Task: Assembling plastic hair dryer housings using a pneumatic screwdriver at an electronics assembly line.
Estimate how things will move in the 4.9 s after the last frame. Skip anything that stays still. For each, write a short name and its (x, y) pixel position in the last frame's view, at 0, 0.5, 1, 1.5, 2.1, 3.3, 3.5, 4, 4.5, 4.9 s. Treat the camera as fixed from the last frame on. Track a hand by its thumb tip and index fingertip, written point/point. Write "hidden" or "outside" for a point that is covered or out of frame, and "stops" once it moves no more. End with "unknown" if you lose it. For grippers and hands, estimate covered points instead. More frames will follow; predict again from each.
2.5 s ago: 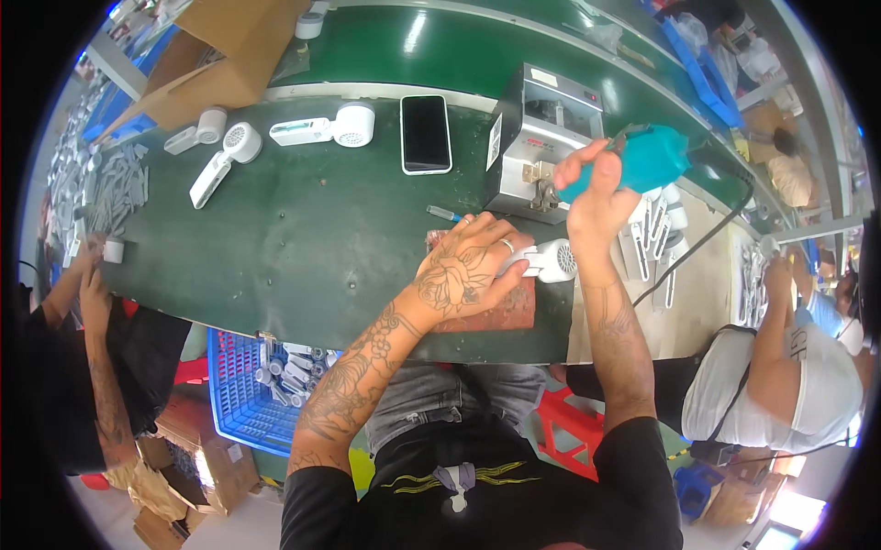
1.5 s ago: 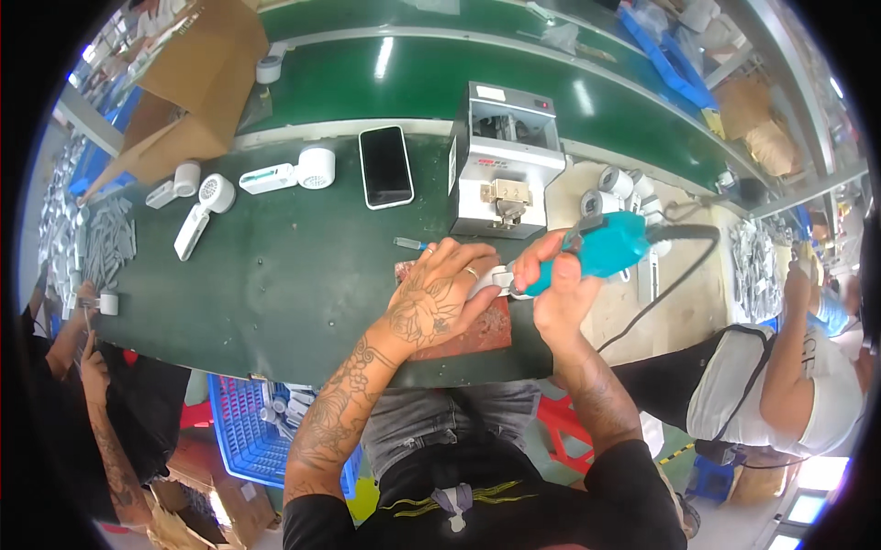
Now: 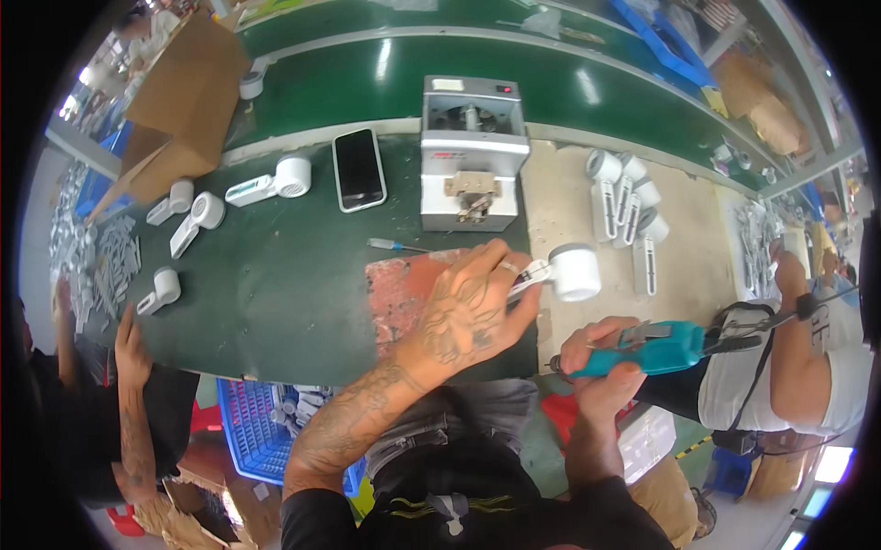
teal power screwdriver: (644, 351) (573, 150) (527, 134) (555, 193) (540, 193) (566, 187) (563, 230) (547, 243) (641, 378) (647, 373)
white plastic dryer housing: (556, 274) (449, 281) (446, 281) (447, 285) (438, 284) (432, 287) (429, 281) (426, 280) (247, 279) (160, 316)
left hand: (531, 285)/(520, 263) (447, 278)/(457, 260) (467, 291)/(466, 259) (472, 294)/(459, 256) (474, 292)/(458, 258) (456, 286)/(453, 264) (458, 286)/(458, 257) (459, 293)/(458, 264) (232, 304)/(232, 278) (606, 230)/(584, 203)
right hand: (637, 376)/(596, 325) (555, 149)/(514, 137) (497, 137)/(485, 146) (527, 190)/(504, 183) (521, 195)/(497, 194) (534, 180)/(508, 180) (540, 234)/(511, 219) (513, 256)/(502, 251) (639, 414)/(599, 345) (626, 403)/(601, 343)

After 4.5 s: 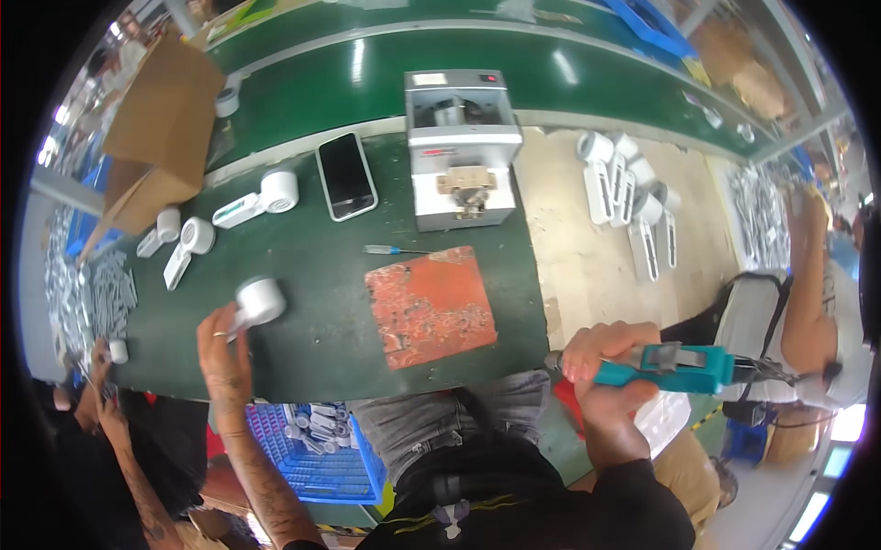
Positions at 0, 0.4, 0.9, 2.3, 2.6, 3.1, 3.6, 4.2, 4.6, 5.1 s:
teal power screwdriver: (658, 368) (661, 361) (658, 360) (547, 201) (540, 202) (535, 150) (562, 233) (556, 245) (656, 381) (659, 366)
white plastic dryer housing: (252, 307) (170, 362) (170, 362) hidden hidden hidden hidden hidden hidden hidden
white plastic dryer housing: (596, 172) (596, 172) (599, 202) (480, 290) (475, 290) (478, 290) (470, 295) (458, 299) (345, 317) (157, 326)
left hand: (239, 331)/(236, 304) (608, 219)/(584, 194) (590, 227)/(573, 207) (464, 289)/(470, 269) (465, 289)/(467, 267) (465, 287)/(471, 266) (465, 291)/(469, 265) (467, 295)/(471, 266) (321, 330)/(322, 309) (620, 208)/(603, 180)
right hand: (659, 405)/(613, 339) (644, 393)/(614, 335) (639, 382)/(621, 336) (520, 201)/(497, 200) (507, 207)/(495, 212) (497, 139)/(487, 143) (541, 236)/(509, 219) (526, 253)/(513, 249) (659, 398)/(608, 349) (641, 395)/(610, 343)

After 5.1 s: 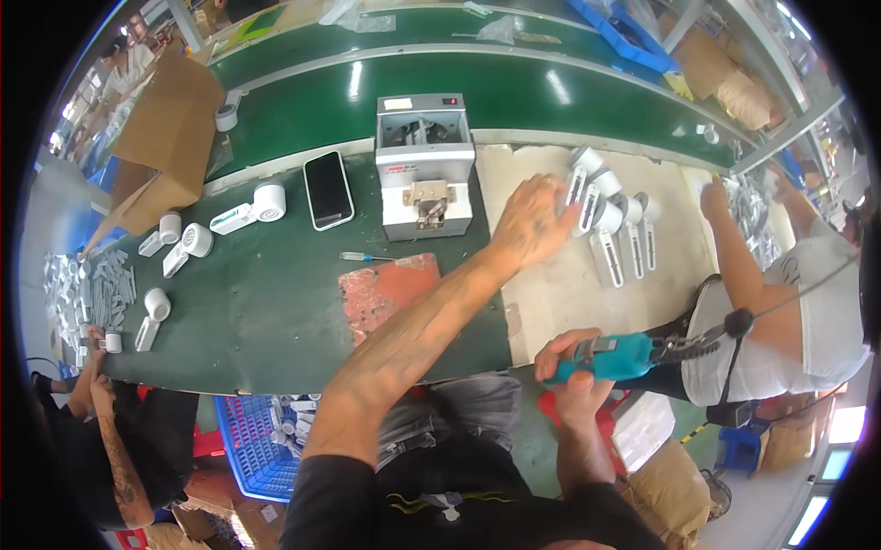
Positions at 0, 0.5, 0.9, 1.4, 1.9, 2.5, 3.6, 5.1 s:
teal power screwdriver: (606, 357) (628, 351) (597, 321) (474, 147) (486, 191) (485, 211) (492, 226) (632, 360)
white plastic dryer housing: (580, 173) (576, 173) (450, 277) (436, 283) (433, 280) (428, 284) (420, 280) (158, 316)
left hand: (574, 212)/(558, 188) (569, 195)/(557, 180) (433, 295)/(431, 274) (437, 299)/(432, 266) (438, 297)/(429, 264) (439, 300)/(428, 269) (430, 291)/(429, 267) (587, 222)/(569, 203)
right hand: (583, 384)/(558, 338) (612, 374)/(587, 331) (600, 336)/(555, 299) (447, 147)/(440, 145) (459, 194)/(450, 190) (452, 215)/(448, 223) (464, 233)/(452, 225) (612, 388)/(588, 338)

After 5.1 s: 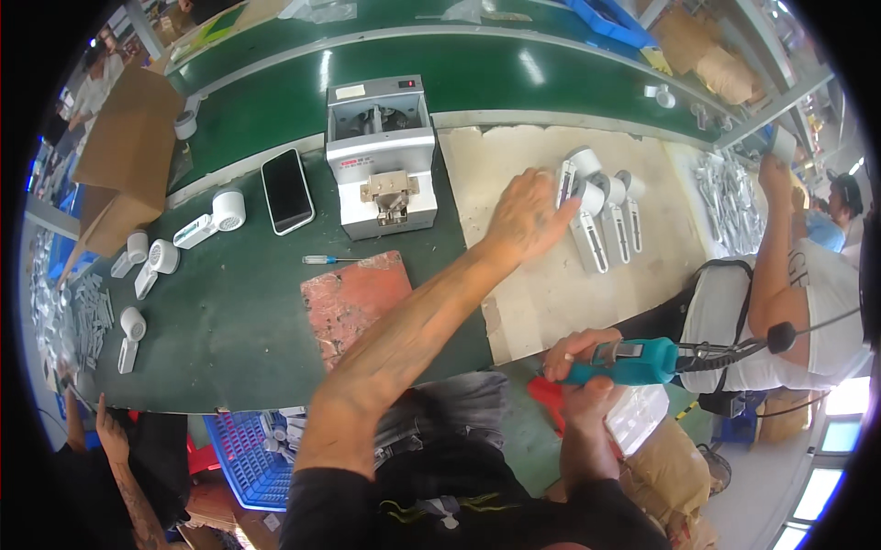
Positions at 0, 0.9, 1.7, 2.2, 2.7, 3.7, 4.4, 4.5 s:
teal power screwdriver: (624, 363) (610, 332) (525, 213) (424, 140) (446, 203) (427, 145) (464, 234) (462, 232)
white plastic dryer housing: (574, 173) (562, 165) (417, 287) (409, 285) (411, 290) (415, 284) stops
left hand: (568, 209)/(548, 189) (556, 171)/(548, 158) (403, 298)/(395, 274) (407, 305)/(396, 273) (411, 306)/(399, 275) (394, 298)/(394, 270) stops
right hand: (602, 396)/(574, 339) (600, 352)/(579, 307) (570, 206)/(474, 175) (384, 139)/(387, 150) (415, 205)/(413, 206) (398, 146)/(396, 158) (440, 236)/(426, 228) (436, 238)/(425, 230)

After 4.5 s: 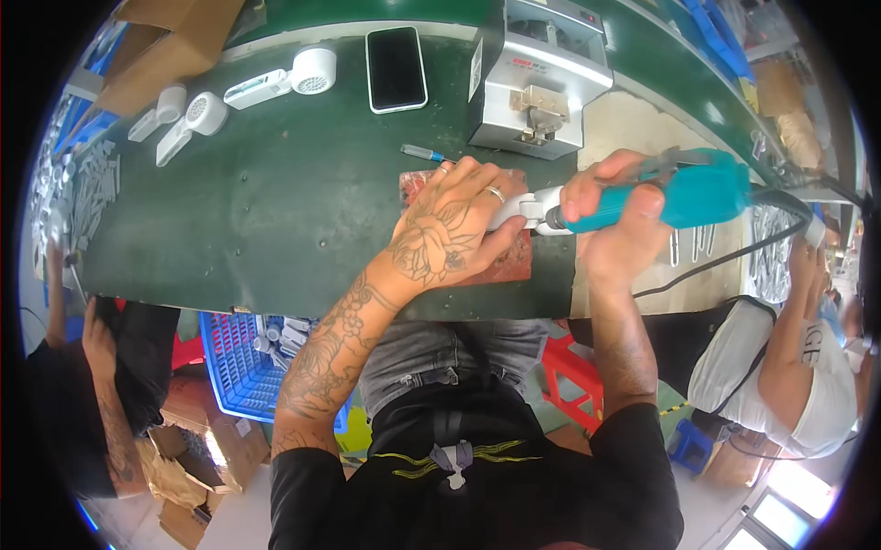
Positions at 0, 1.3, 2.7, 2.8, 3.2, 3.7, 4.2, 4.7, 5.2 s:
teal power screwdriver: (661, 194) (678, 204) (641, 185) (633, 182) (672, 281) (685, 326) (684, 290) (731, 200) (648, 71)
white plastic dryer housing: (530, 210) (134, 177) hidden hidden hidden hidden hidden hidden hidden
white plastic dryer housing: hidden hidden hidden hidden hidden (665, 218) (623, 243) (574, 245) (556, 197)
left hand: (514, 225)/(513, 192) (152, 307)/(77, 241) unknown
right hand: (651, 191)/(603, 170) (663, 188)/(648, 164) (633, 178)/(628, 153) (625, 180)/(622, 152) (657, 276)/(641, 256) (671, 326)/(668, 292) (675, 296)/(656, 253) (726, 221)/(655, 136) (614, 57)/(583, 53)

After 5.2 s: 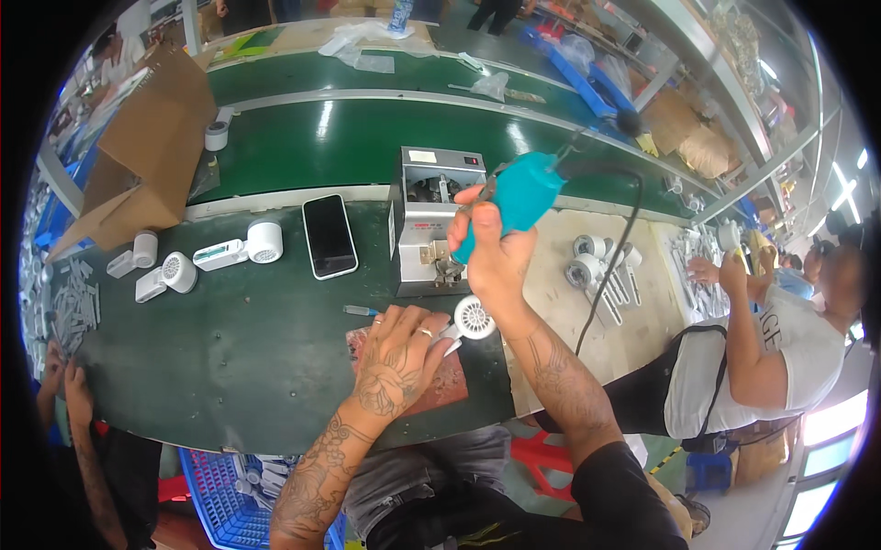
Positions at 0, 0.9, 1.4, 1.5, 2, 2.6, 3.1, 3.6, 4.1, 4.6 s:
teal power screwdriver: (512, 202) (507, 264) (524, 226) (515, 218) (539, 283) (517, 291) (601, 386) (609, 393) (612, 385) (592, 296)
white plastic dryer housing: (460, 327) (448, 337) (457, 333) (461, 334) (452, 333) (457, 342) (229, 339) (166, 339) stops
white plastic dryer housing: (589, 285) (589, 285) (589, 285) (589, 285) (589, 285) (589, 285) (589, 285) (589, 285) (545, 307) (464, 345)
left hand: (448, 349)/(441, 326) (448, 357)/(436, 325) (446, 357)/(437, 324) (446, 356)/(440, 324) (441, 353)/(438, 322) (441, 361)/(441, 327) (221, 365)/(219, 337) (603, 324)/(604, 297) (526, 332)/(530, 303) (437, 357)/(434, 336)
right hand: (480, 204)/(463, 204) (471, 277)/(457, 273) (484, 231)/(467, 234) (483, 221)/(469, 219) (509, 295)/(478, 277) (486, 311)/(474, 310) (573, 407)/(556, 376) (585, 409)/(572, 381) (587, 399)/(581, 370) (579, 314)/(526, 281)

